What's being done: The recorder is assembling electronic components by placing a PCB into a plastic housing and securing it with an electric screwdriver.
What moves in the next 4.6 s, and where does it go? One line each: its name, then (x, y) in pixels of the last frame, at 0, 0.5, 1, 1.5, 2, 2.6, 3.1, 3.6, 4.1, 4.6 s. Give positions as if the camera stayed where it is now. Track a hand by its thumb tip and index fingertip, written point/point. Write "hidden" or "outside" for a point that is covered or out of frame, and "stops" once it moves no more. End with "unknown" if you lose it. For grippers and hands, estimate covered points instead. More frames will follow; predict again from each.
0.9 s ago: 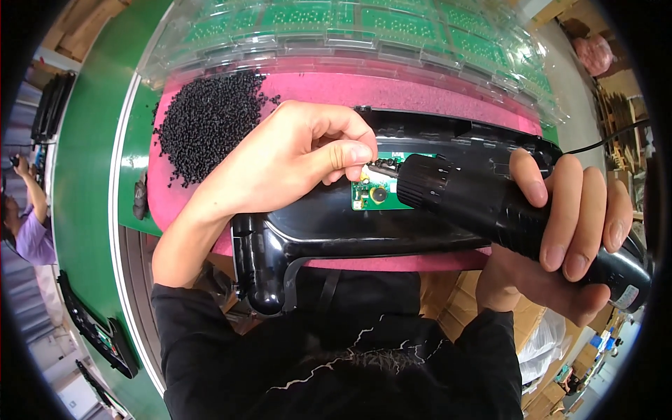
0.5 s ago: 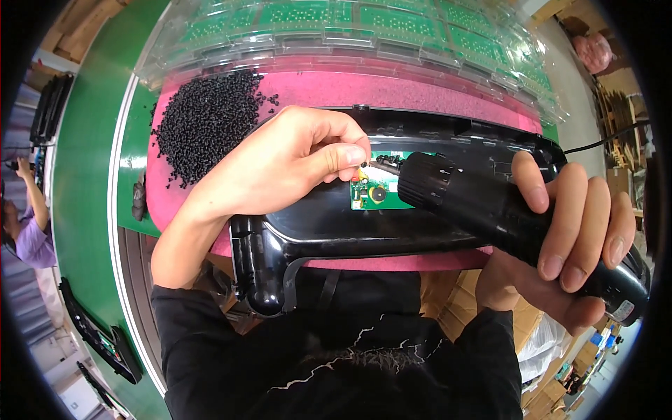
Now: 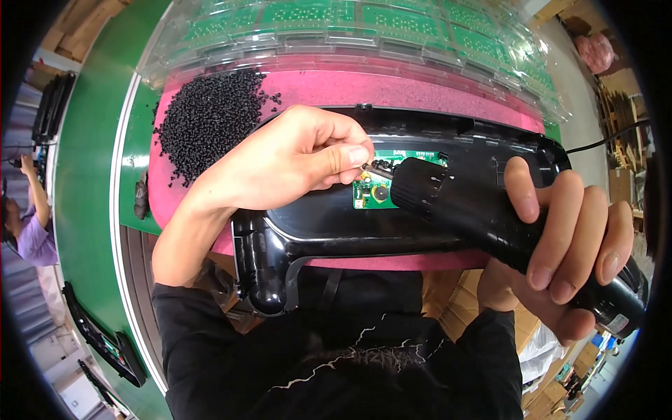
black electric screwdriver: (502, 227) (562, 200) (576, 199) (584, 190) (576, 158) (555, 237) (538, 223) (542, 188) (500, 136) (503, 101)
left hand: (370, 154)/(365, 165) (359, 161)/(356, 152) (374, 193)/(382, 187) (360, 180)/(373, 174) (364, 171)/(369, 163) (390, 175)/(391, 154) (383, 196)/(377, 179) (319, 62)/(350, 42) (326, 96)/(339, 27) (350, 82)/(361, 21)
right hand: (562, 354)/(604, 280) (635, 298)/(634, 214) (629, 244)/(604, 155) (626, 220)/(594, 136) (593, 157)/(554, 102) unknown

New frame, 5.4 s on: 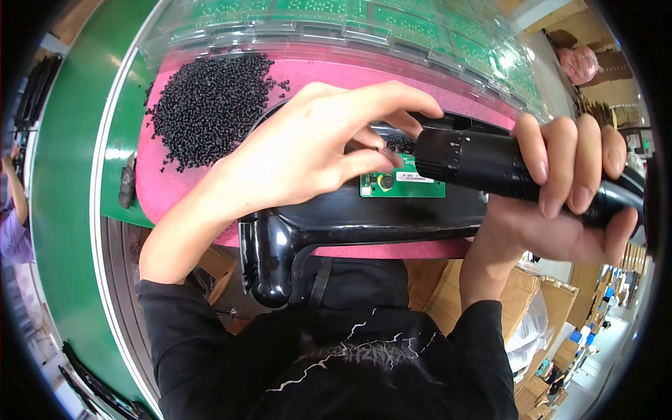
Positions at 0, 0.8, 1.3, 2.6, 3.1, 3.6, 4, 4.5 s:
black electric screwdriver: (523, 170) (526, 185) (510, 182) (568, 216) (559, 187) (562, 207) (529, 110) hidden
black plastic housing with green circuit board: (405, 181) (405, 181) (405, 181) (405, 181) (405, 181) (405, 181) (408, 183) (371, 176)
left hand: (379, 156)/(421, 111) (382, 150)/(381, 140) (391, 106)/(372, 94) (389, 172)/(402, 120) (345, 126)/(369, 82) (237, 270)/(258, 213) (253, 267)/(268, 290) (158, 354)/(171, 259)
right hand: (629, 236)/(614, 171) (606, 269)/(595, 187) (567, 220)/(510, 137) (609, 297)/(611, 197) (584, 206)/(545, 148) (575, 235)/(540, 161) (567, 113)/(554, 108) (570, 304)/(587, 300)

